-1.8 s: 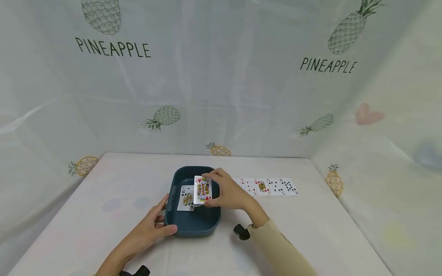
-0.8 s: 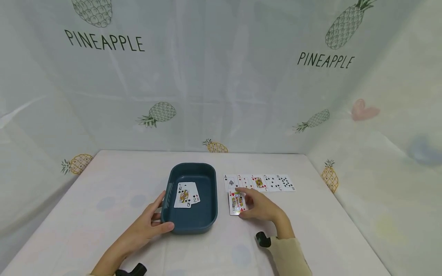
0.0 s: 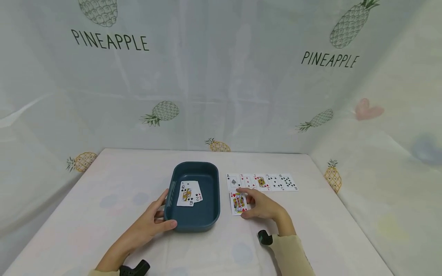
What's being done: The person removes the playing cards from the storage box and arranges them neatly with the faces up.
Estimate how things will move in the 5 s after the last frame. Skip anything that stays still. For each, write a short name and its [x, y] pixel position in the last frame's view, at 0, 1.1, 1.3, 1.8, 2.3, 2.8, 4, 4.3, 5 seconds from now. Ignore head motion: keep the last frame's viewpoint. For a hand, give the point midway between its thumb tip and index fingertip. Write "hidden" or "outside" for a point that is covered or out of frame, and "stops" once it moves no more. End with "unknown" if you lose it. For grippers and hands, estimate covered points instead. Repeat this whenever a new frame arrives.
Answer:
right hand: [240, 207] [240, 207] [239, 207] [240, 209] [239, 208] [240, 207] [189, 188] [186, 190] [184, 195]

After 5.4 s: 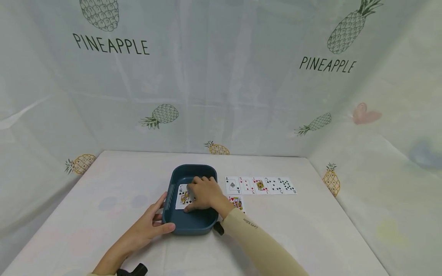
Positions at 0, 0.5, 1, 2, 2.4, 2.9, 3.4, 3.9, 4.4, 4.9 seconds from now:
black queen card: [184, 198] [185, 198] [185, 196] [242, 193] [252, 199] [254, 204] stops
right hand: [185, 200] [185, 201] [184, 197] [245, 197] [255, 204] [258, 208] stops

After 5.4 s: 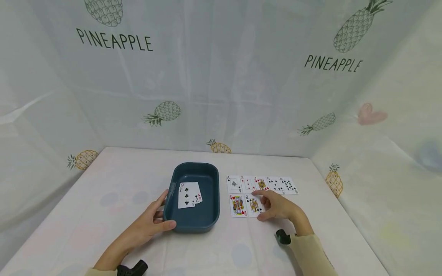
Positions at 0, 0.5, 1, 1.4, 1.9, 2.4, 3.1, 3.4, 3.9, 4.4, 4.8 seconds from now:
right hand: [257, 210] [257, 210] [256, 210] [257, 208] [245, 195] [203, 184] [183, 190] [183, 196] stops

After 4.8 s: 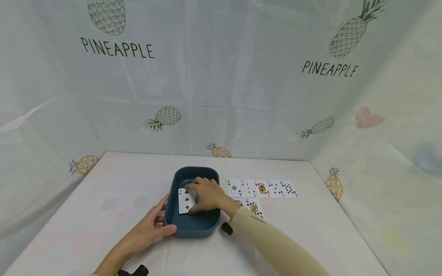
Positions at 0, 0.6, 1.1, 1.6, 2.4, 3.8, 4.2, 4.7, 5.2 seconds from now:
three of clubs card: [186, 200] [186, 195] [199, 188] [228, 186] [268, 199] [271, 209] stops
right hand: [185, 202] [185, 198] [198, 190] [228, 188] [270, 203] [274, 212] stops

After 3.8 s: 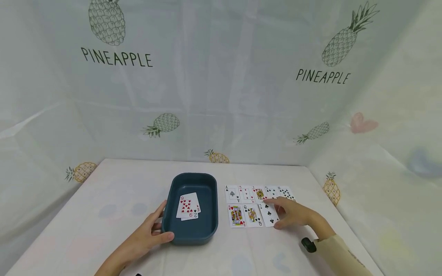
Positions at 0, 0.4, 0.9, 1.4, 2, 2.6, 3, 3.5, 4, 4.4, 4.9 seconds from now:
right hand: [272, 217] [272, 217] [270, 218] [271, 218] [270, 218] [271, 219] [270, 218] [250, 202] [205, 194] [187, 197] [184, 203]

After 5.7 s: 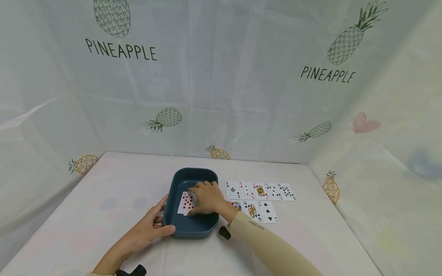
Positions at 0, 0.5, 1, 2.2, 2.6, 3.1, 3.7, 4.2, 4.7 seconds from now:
nine of hearts card: [186, 203] [185, 202] [185, 198] [186, 193] [202, 187] [244, 189] [280, 193] [287, 205] [286, 209]
right hand: [187, 204] [186, 203] [184, 200] [185, 195] [202, 190] [246, 192] [283, 197] [291, 208] [289, 212]

